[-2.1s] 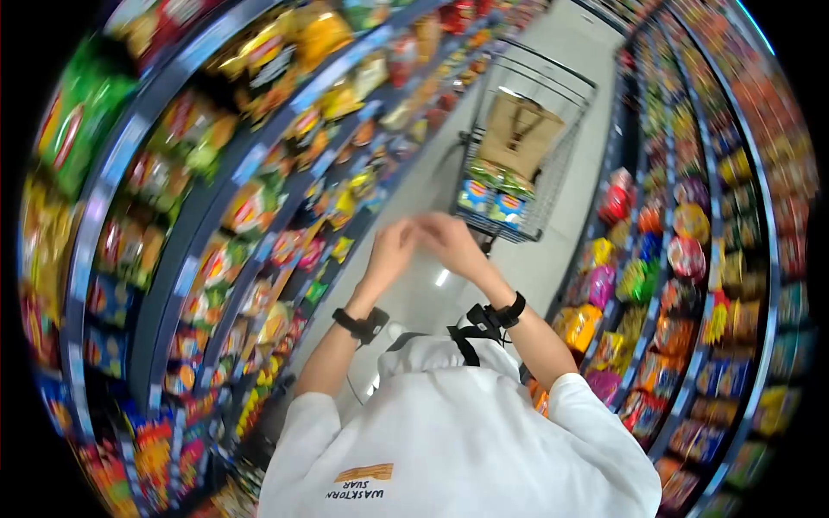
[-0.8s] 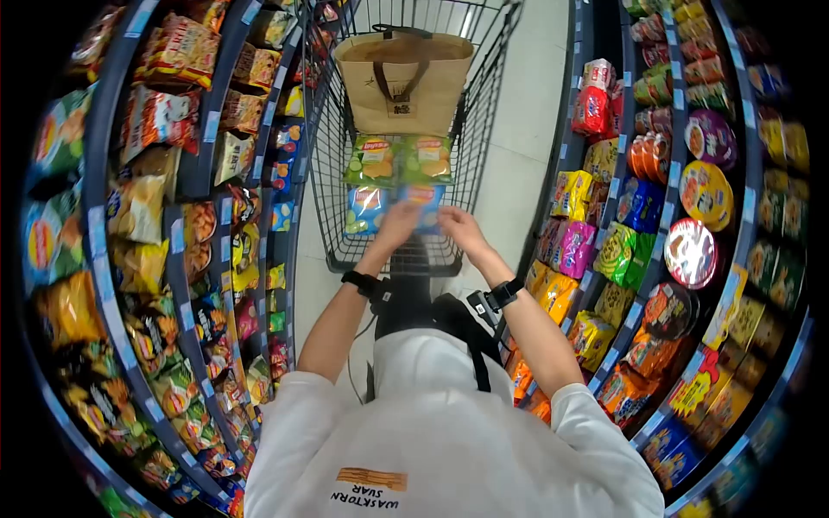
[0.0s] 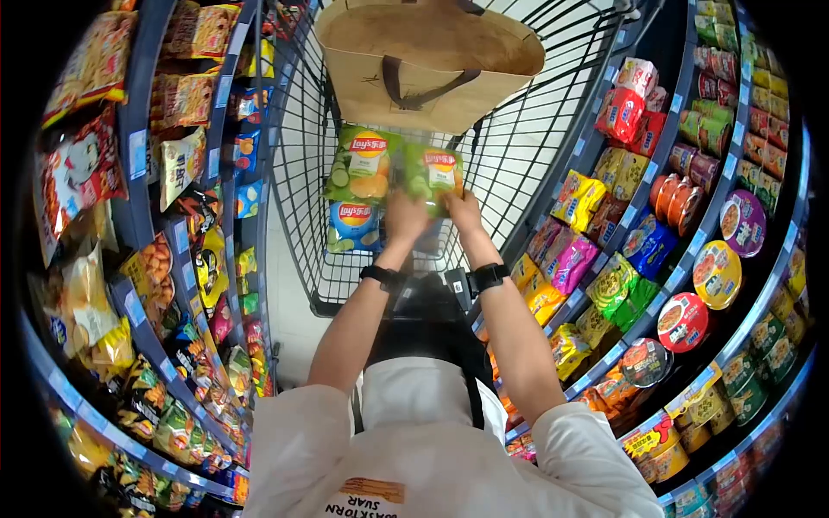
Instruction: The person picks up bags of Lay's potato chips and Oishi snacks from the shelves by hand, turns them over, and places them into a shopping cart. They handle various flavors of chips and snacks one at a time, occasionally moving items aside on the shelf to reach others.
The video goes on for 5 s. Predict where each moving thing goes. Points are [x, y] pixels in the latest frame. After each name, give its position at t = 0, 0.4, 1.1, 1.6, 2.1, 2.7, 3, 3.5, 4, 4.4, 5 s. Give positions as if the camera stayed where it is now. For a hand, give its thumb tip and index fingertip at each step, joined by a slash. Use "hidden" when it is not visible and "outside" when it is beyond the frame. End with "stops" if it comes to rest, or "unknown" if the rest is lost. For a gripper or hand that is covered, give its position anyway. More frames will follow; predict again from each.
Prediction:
green Lay's cucumber chip bag: [434, 174] [439, 221] [364, 495] [283, 501] [219, 507] [174, 495] stops
left hand: [422, 193]/[409, 189] [421, 241]/[408, 232] outside/[347, 517] [309, 513]/[291, 505] [243, 517]/[232, 511] [189, 505]/[183, 502] [191, 504]/[186, 506] [187, 501]/[183, 504] [189, 501]/[184, 507] [186, 498]/[179, 504] [201, 506]/[196, 505]
right hand: [442, 194]/[448, 193] [464, 260]/[455, 246] outside/[382, 499] [306, 517]/[287, 511] outside/[223, 517] [181, 507]/[171, 507] [181, 504]/[170, 506] [177, 498]/[170, 502] [189, 501]/[180, 504] [189, 503]/[179, 506] [200, 502]/[190, 503]

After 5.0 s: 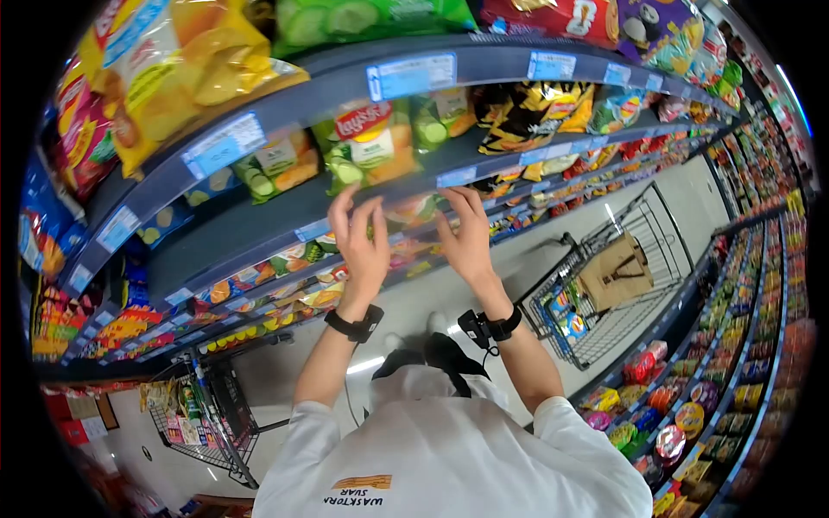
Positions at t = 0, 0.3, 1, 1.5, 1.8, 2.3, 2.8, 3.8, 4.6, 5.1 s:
green Lay's cucumber chip bag: [574, 287] [574, 287] [574, 287] [574, 287] [574, 287] [576, 285] [592, 294] [630, 355] [345, 348] [255, 198]
left hand: [382, 209]/[377, 198] [494, 263]/[495, 258] [585, 384]/[586, 381] [598, 334]/[597, 330] [599, 301]/[599, 297] [577, 284]/[570, 274] [589, 286]/[582, 284] [627, 393]/[621, 362] [346, 398]/[315, 377] [252, 251]/[226, 231]
right hand: [445, 214]/[445, 191] [528, 284]/[534, 266] [607, 403]/[608, 395] [603, 349]/[598, 345] [602, 325]/[598, 321] [581, 300]/[573, 303] [598, 308]/[597, 306] [631, 386]/[634, 359] [372, 380]/[365, 346] [300, 209]/[295, 179]

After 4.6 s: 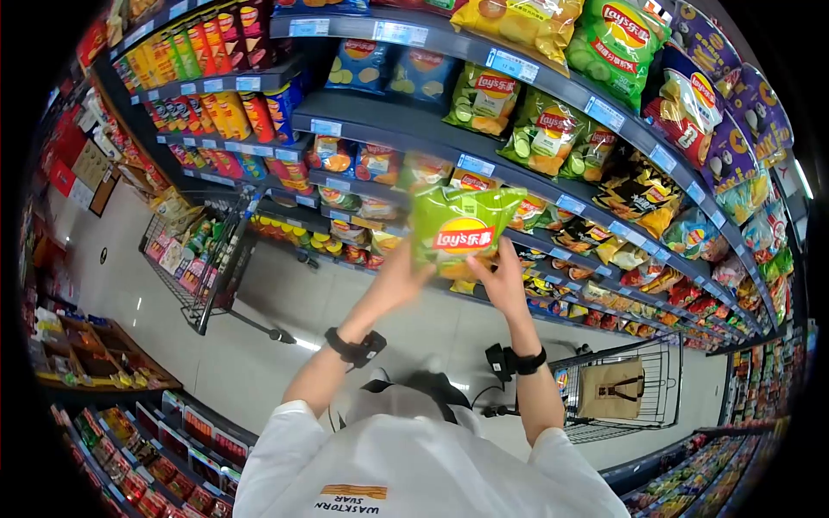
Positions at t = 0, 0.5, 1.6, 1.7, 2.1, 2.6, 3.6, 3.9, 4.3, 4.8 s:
green Lay's cucumber chip bag: [462, 231] [479, 107] stops
left hand: [432, 267]/[423, 234] [458, 128]/[450, 105] [454, 134]/[457, 125] [466, 155]/[478, 148] [586, 277]/[611, 325] [665, 515]/outside [646, 428]/[650, 423] [588, 408]/[585, 406] [560, 398]/[557, 398] [548, 410]/[540, 404]
right hand: [470, 261]/[485, 234] [504, 132]/[513, 117] [495, 157]/[505, 139] [503, 177]/[512, 162] [566, 324]/[578, 316] [582, 463]/[592, 461] [598, 427]/[599, 425] [559, 419]/[554, 423] [552, 416]/[545, 424] [554, 415]/[547, 419]

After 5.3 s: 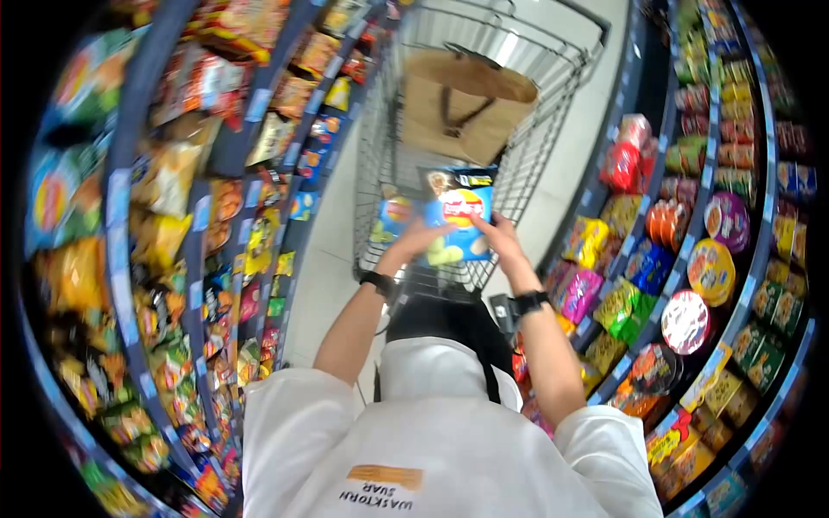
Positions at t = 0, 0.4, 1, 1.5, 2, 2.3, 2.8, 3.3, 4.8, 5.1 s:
blue Lay's lime chip bag: [460, 215] [431, 317] [338, 448] [306, 495] [267, 490] [216, 490] [163, 465] [157, 459] stops
left hand: [456, 226]/[453, 214] [433, 362]/[429, 332] [357, 483]/[344, 462] [323, 509]/[312, 500] [284, 508]/[273, 497] [232, 504]/[223, 497] [173, 477]/[169, 473] [161, 463]/[158, 460] [347, 486]/[348, 482] [373, 462]/[375, 458]
right hand: [473, 215]/[476, 213] [461, 350]/[456, 313] [360, 464]/[346, 443] [319, 513]/[309, 500] [272, 504]/[262, 489] [219, 502]/[210, 490] [164, 478]/[155, 464] [171, 471]/[155, 476] [366, 483]/[365, 475] [404, 458]/[403, 449]

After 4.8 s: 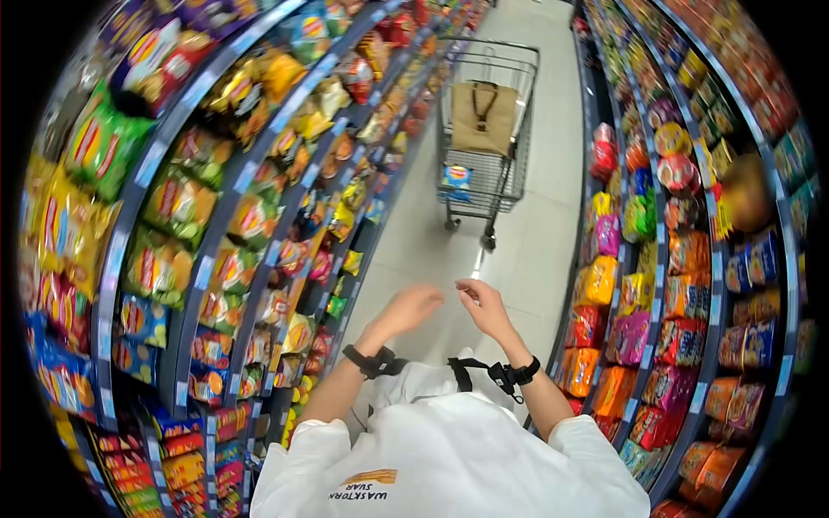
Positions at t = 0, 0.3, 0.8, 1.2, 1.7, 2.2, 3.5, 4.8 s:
blue Lay's lime chip bag: [456, 177] [456, 177] [456, 177] [457, 176] [456, 184] [482, 167] [315, 392] [142, 378]
left hand: [437, 305]/[438, 300] [469, 265]/[471, 260] [468, 176]/[464, 171] [458, 171]/[449, 173] [459, 179]/[441, 183] [480, 148]/[482, 158] [316, 414]/[307, 414] [150, 389]/[144, 392]
right hand: [463, 295]/[461, 284] [501, 268]/[498, 260] [499, 181]/[497, 180] [470, 186]/[472, 189] [462, 175]/[468, 186] [489, 159]/[490, 172] [319, 398]/[306, 382] [145, 373]/[129, 355]

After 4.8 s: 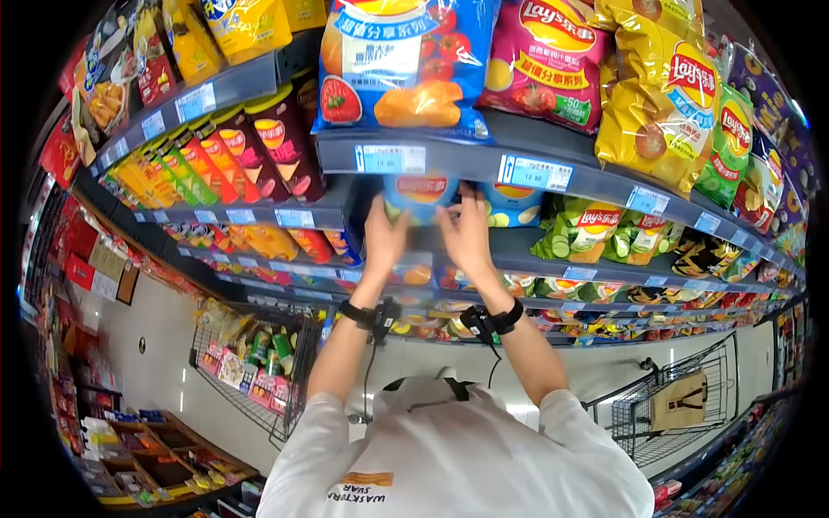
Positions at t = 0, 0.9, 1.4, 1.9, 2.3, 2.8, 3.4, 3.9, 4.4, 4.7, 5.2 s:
left hand: [407, 212]/[393, 195] [429, 256]/[414, 228] [551, 405]/[554, 402] [575, 472]/[576, 470] [597, 462]/[597, 459] [626, 431]/[631, 426] [631, 424]/[637, 417] [633, 418]/[635, 416] [636, 419]/[637, 417] [635, 418]/[634, 419] [644, 428]/[644, 428]
right hand: [442, 210]/[462, 179] [467, 270]/[490, 240] [567, 408]/[580, 394] [598, 488]/[601, 481] [614, 488]/[613, 481] [620, 489]/[620, 486] [633, 475]/[640, 469] [634, 475]/[641, 467] [634, 470]/[637, 465] [638, 466]/[636, 465] [643, 473]/[642, 471]

